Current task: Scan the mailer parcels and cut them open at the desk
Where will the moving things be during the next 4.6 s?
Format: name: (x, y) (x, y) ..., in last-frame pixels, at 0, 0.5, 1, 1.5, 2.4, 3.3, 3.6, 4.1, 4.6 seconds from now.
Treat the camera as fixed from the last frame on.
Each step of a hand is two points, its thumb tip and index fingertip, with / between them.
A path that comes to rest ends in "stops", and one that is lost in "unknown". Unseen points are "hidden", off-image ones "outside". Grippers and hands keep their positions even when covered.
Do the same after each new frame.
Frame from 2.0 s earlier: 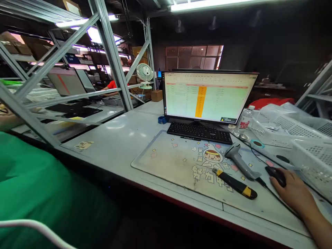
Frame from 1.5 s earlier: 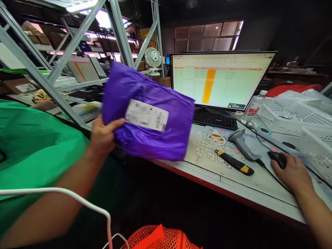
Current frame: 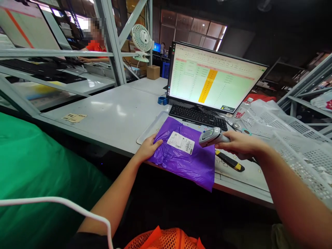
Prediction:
purple mailer bag: (186, 151) (185, 152) (184, 152) (186, 152) (183, 147) (175, 152) (176, 152) (174, 153) (178, 155)
gray barcode scanner: (215, 138) (229, 137) hidden hidden (234, 143) stops
black and yellow utility knife: (230, 161) (230, 161) (230, 161) (230, 161) (226, 158) (224, 157) (230, 153) (195, 150) (225, 155)
left hand: (164, 140)/(164, 136) (164, 139)/(164, 136) (165, 139)/(163, 136) (165, 138)/(164, 137) (166, 144)/(170, 143) (178, 151)/(176, 144) (177, 147)/(173, 149) (174, 144)/(173, 147) (183, 149)/(177, 150)
right hand: (214, 149)/(212, 144) (226, 142)/(231, 140) (219, 127)/(217, 124) (211, 126)/(210, 123) (224, 159)/(225, 154) (225, 159)/(226, 154) (227, 155)/(227, 149) (197, 148)/(200, 146) (219, 153)/(220, 149)

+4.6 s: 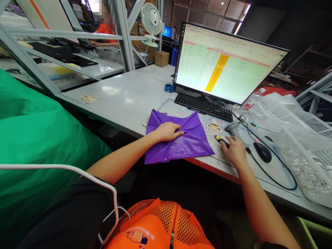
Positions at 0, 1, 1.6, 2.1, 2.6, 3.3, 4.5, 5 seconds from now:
purple mailer bag: (178, 138) (174, 131) (178, 137) (180, 163) (191, 158) (198, 153) hidden hidden
black and yellow utility knife: (224, 142) (230, 146) stops
white and yellow beauty pouch: hidden (183, 136) (183, 142) (184, 161) (211, 189) (212, 189) (167, 112) (171, 130)
white and yellow beauty pouch: hidden hidden hidden hidden hidden hidden (193, 113) (192, 135)
left hand: (184, 133)/(178, 134) (160, 99)/(157, 98) (190, 133)/(185, 122) (194, 151)/(199, 141) (194, 189)/(189, 183) (195, 182)/(199, 164) (164, 107)/(168, 103) (165, 109)/(166, 111)
right hand: (219, 141)/(221, 137) (191, 171)/(195, 180) (193, 171)/(191, 167) (212, 140)/(212, 130) (221, 143)/(214, 147) (237, 137)/(227, 140) unknown

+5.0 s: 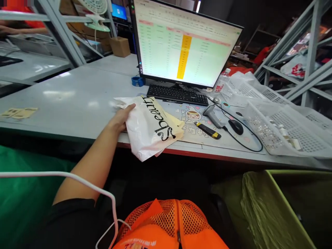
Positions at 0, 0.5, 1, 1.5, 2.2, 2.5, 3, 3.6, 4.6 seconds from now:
gray barcode scanner: (213, 116) (213, 116) (213, 115) (210, 106) (192, 107) (191, 107) (189, 101) (187, 108) (180, 121)
white and yellow beauty pouch: (150, 128) (135, 125) (173, 135) (180, 142) (186, 152) (186, 152) (185, 154) (186, 156) (175, 171)
white and yellow beauty pouch: (174, 128) (130, 112) (130, 112) (130, 112) (130, 113) (130, 116) (130, 116) (130, 116) (127, 122)
left hand: (138, 107)/(139, 109) (119, 94)/(112, 101) (160, 148)/(171, 139) (168, 160)/(171, 159) (143, 136)/(140, 124) (141, 152)/(137, 122) (163, 118)/(163, 118) (182, 131)/(182, 123) (121, 97)/(106, 99)

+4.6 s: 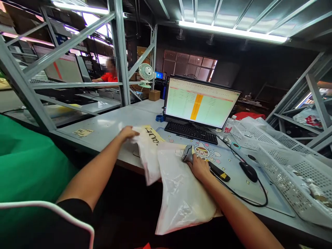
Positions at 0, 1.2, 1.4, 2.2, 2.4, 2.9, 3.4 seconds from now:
gray barcode scanner: (189, 155) (224, 139) (226, 141) (203, 141) (202, 141) (213, 144) (218, 148)
white and yellow beauty pouch: (148, 149) (185, 156) (183, 160) (180, 168) (179, 167) (180, 170) (179, 171)
left hand: (147, 130)/(138, 130) (177, 178)/(181, 180) unknown
right hand: (188, 162)/(193, 158) (220, 145)/(227, 146) (222, 146)/(230, 147) (203, 146)/(210, 150) (203, 147)/(209, 150) (211, 148)/(216, 150) (217, 143)/(223, 145)

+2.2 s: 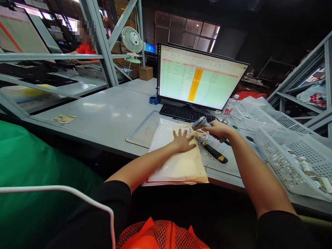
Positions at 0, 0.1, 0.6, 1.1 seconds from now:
gray barcode scanner: (201, 124) (200, 124) (211, 126) (216, 131)
left hand: (197, 145)/(194, 135) (197, 145)/(194, 136) (197, 145)/(192, 136) (182, 125)/(178, 121)
right hand: (201, 130)/(208, 133) (200, 130)/(207, 133) (209, 131)/(214, 133) (215, 125)/(221, 127)

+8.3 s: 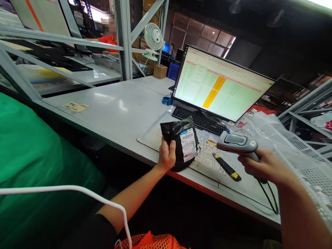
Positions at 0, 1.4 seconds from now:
gray barcode scanner: (239, 145) (238, 153)
right hand: (235, 155)/(237, 155) (207, 132)/(215, 127)

